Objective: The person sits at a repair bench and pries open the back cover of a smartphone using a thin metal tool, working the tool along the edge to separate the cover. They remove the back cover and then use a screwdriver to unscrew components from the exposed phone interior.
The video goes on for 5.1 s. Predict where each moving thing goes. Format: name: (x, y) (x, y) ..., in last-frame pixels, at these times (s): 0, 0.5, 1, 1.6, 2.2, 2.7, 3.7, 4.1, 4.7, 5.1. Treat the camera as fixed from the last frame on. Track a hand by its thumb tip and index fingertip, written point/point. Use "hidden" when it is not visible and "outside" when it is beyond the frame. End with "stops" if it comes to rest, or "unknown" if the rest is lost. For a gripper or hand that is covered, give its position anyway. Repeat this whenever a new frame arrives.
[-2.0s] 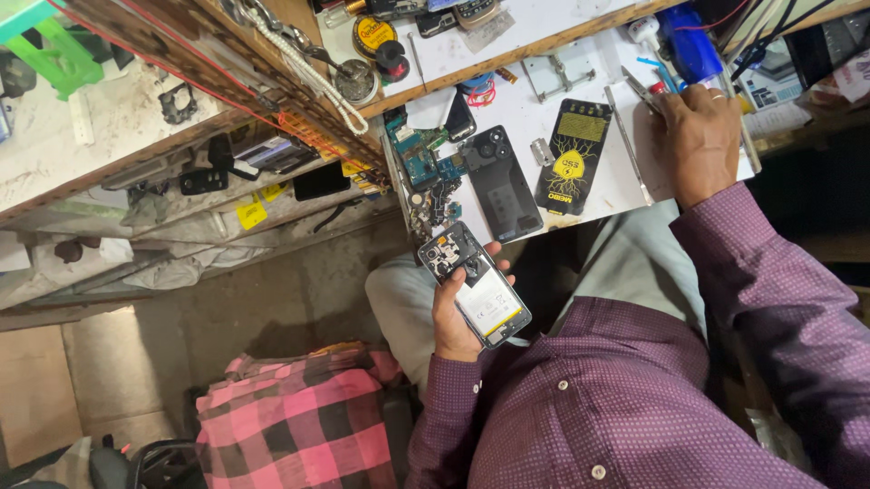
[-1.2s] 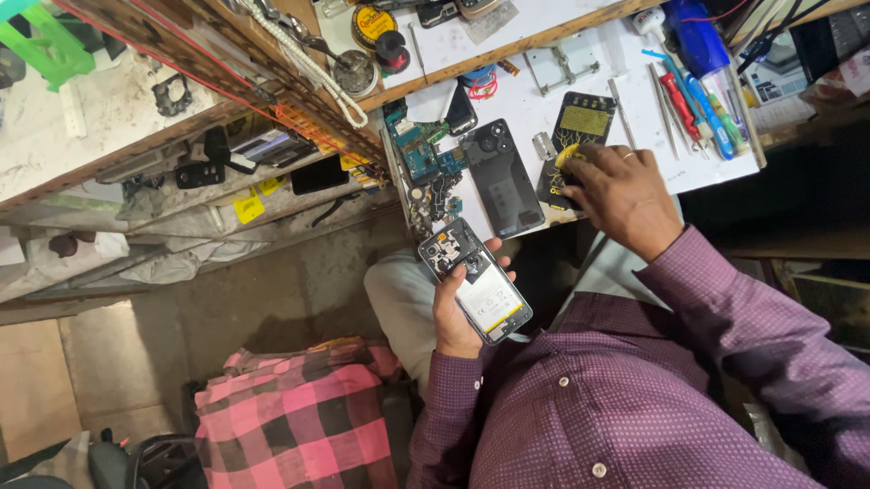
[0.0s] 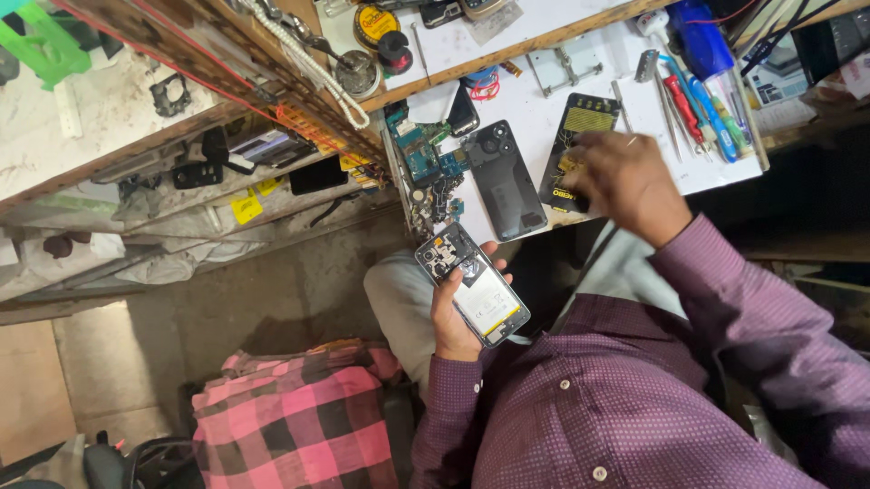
opened smartphone with exposed battery: (472, 285) (476, 282) (476, 282) (475, 288) (484, 270) (537, 211) (538, 232) (537, 232) (535, 230) (534, 219)
black and yellow screen protector pack: (579, 149) (602, 155) (670, 117) outside hidden hidden hidden hidden hidden hidden
blue electric screwdriver tool: (700, 38) (700, 38) (700, 38) (700, 38) (700, 38) (700, 38) (700, 38) (738, 15) (797, 138) (707, 220)
left hand: (455, 273)/(470, 241) (460, 270)/(474, 239) (460, 269)/(478, 239) (456, 273)/(475, 243) (426, 247)/(477, 215) (477, 182)/(547, 159) (488, 213)/(553, 197) (486, 216)/(550, 199) (486, 213)/(546, 196) (538, 203)/(552, 191)
right hand: (571, 178)/(576, 153) (602, 231)/(592, 179) (712, 168)/(730, 169) (414, 10)/outside unknown

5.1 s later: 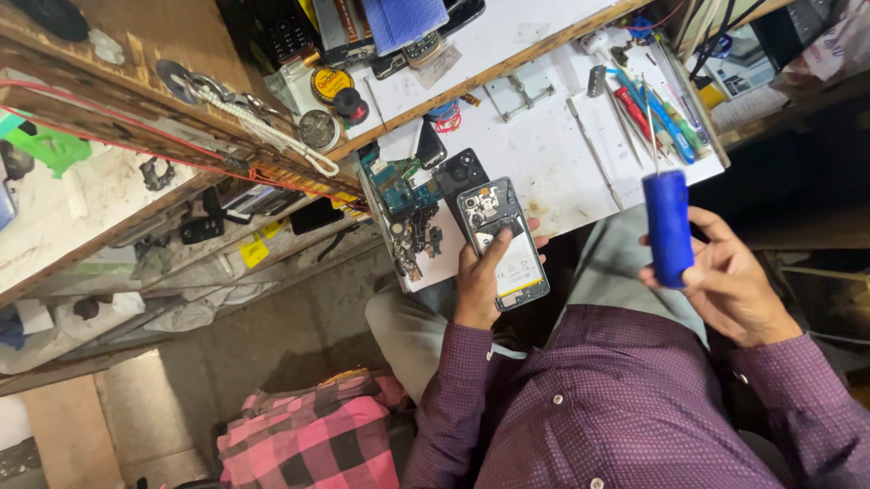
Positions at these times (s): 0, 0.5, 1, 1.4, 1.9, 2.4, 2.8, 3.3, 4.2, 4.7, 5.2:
opened smartphone with exposed battery: (503, 244) (494, 238) (491, 227) stops
blue electric screwdriver tool: (667, 228) (640, 270) (629, 281) (613, 256) (607, 248) (601, 248) (602, 249) (605, 250) (648, 239) (636, 257) (589, 259)
left hand: (503, 230)/(518, 215) (502, 227)/(495, 205) (501, 219)/(491, 195) (500, 215)/(492, 193) (500, 217)/(492, 191) (500, 216)/(492, 190) (500, 217)/(494, 194) (500, 219)/(494, 193) (500, 221)/(482, 189) (497, 220)/(486, 198) (500, 218)/(469, 165)
right hand: (690, 275)/(679, 217) (659, 243)/(611, 244) (617, 257)/(606, 257) (590, 257)/(606, 233) (584, 251)/(600, 227) (578, 251)/(595, 229) (581, 252)/(598, 228) (582, 250)/(598, 229) (662, 200)/(623, 213) (623, 225)/(607, 229) (589, 237)/(584, 219)

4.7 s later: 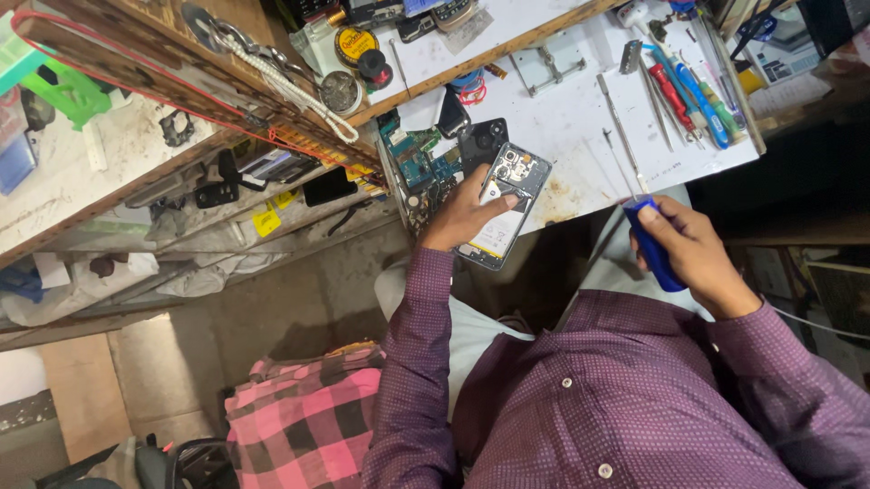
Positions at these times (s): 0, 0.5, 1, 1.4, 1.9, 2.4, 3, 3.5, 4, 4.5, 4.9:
opened smartphone with exposed battery: (504, 205) (510, 202) (552, 259) (561, 268) (563, 291) (558, 252) (516, 202) (513, 196) stops
blue electric screwdriver tool: (655, 243) (606, 242) (558, 237) (560, 250) (559, 274) (567, 224) (670, 249) (645, 249) (635, 242) (627, 247) (626, 248)
left hand: (514, 199)/(504, 176) (518, 196)/(490, 139) (574, 260)/(564, 246) (576, 269)/(569, 254) (570, 291)/(569, 278) (584, 253)/(569, 231) (524, 196)/(503, 131) (522, 191)/(518, 133) stops
right hand: (645, 209)/(627, 213) (609, 219)/(605, 201) (565, 204)/(574, 190) (580, 131)/(582, 131) (731, 7)/(737, 26) (558, 227)/(574, 202) (663, 212)/(641, 217) (619, 251)/(640, 228) (609, 248)/(634, 220) (604, 250)/(627, 223) (603, 252)/(626, 225)

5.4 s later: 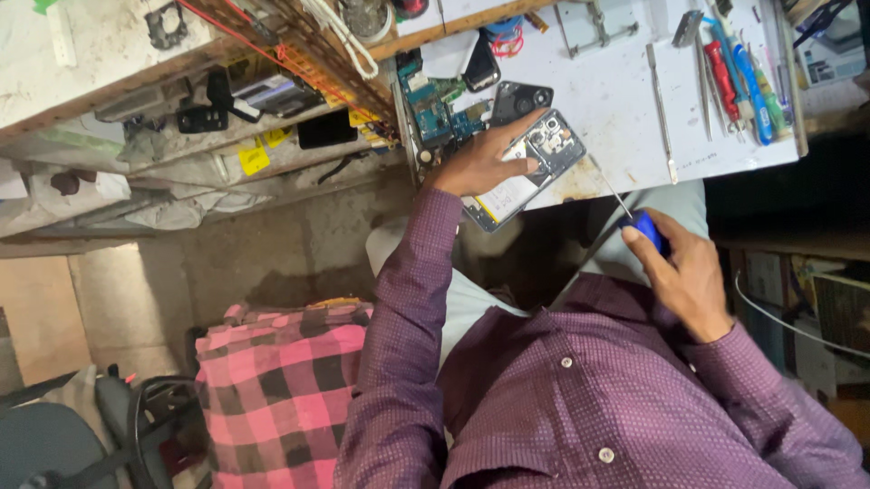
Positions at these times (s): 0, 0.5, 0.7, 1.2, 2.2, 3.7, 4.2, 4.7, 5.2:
opened smartphone with exposed battery: (522, 170) (522, 171) (522, 171) (525, 172) (525, 175) (526, 176) (521, 177) (520, 187) (520, 188)
left hand: (535, 168)/(544, 105) (533, 171)/(544, 107) (534, 170)/(543, 108) (536, 169)/(545, 105) (536, 172)/(544, 109) (536, 172)/(544, 111) (530, 175)/(540, 114) (533, 185)/(544, 124) (529, 187)/(543, 127)
right hand: (627, 235)/(638, 217) (616, 234)/(643, 209) (611, 240)/(635, 216) (613, 240)/(643, 214) (616, 239)/(646, 213) (624, 225)/(639, 215) (614, 220)/(632, 207) (613, 220)/(637, 198) (617, 219)/(638, 199)

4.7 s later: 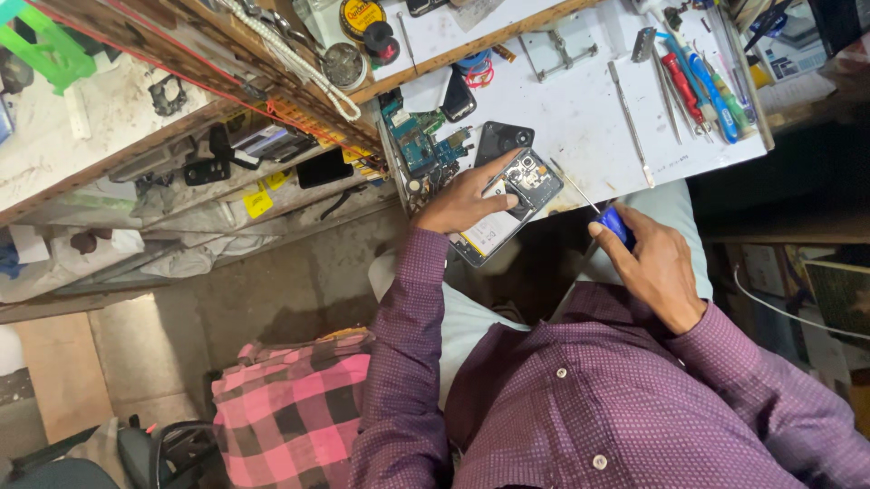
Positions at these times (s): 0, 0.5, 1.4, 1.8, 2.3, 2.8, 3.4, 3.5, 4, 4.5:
opened smartphone with exposed battery: (504, 206) (505, 208) (505, 209) (503, 206) (507, 197) (513, 209) (514, 235) (516, 242) (520, 249) (516, 257)
blue electric screwdriver tool: (618, 231) (623, 229) (612, 242) (610, 240) (610, 225) (618, 228) (634, 237) (644, 230) (637, 247) (637, 249)
left hand: (516, 204)/(520, 146) (513, 206)/(520, 149) (514, 207)/(519, 149) (513, 202)/(516, 145) (515, 192)/(513, 133) (522, 202)/(516, 141) (522, 226)/(522, 168) (526, 235)/(525, 177) (529, 243)/(528, 186) (527, 250)/(527, 194)
right hand: (595, 230)/(618, 207) (599, 228)/(619, 207) (591, 240)/(607, 221) (588, 235)/(599, 226) (589, 226)/(605, 206) (596, 230)/(614, 205) (613, 236)/(621, 213) (620, 237)/(635, 206) (615, 257)/(631, 220) (619, 261)/(633, 220)

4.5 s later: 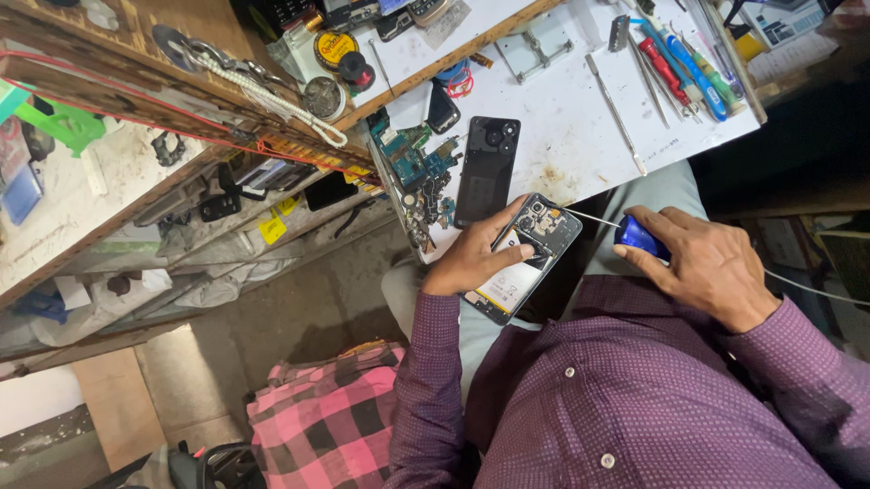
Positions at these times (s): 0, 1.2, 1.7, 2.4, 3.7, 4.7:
opened smartphone with exposed battery: (522, 259) (537, 274) (534, 241) (565, 218) (577, 224) (582, 218)
blue electric screwdriver tool: (643, 240) (589, 150) (592, 125) stops
left hand: (531, 252)/(526, 196) (539, 263)/(525, 210) (534, 229)/(508, 189) (544, 171)/(535, 156) (526, 182)/(519, 179) (539, 174)/(541, 156)
right hand: (625, 254)/(635, 211) (562, 168)/(593, 134) (570, 161)/(566, 145) (560, 187)/(573, 162) (569, 184)/(566, 164) (565, 186)/(575, 156)

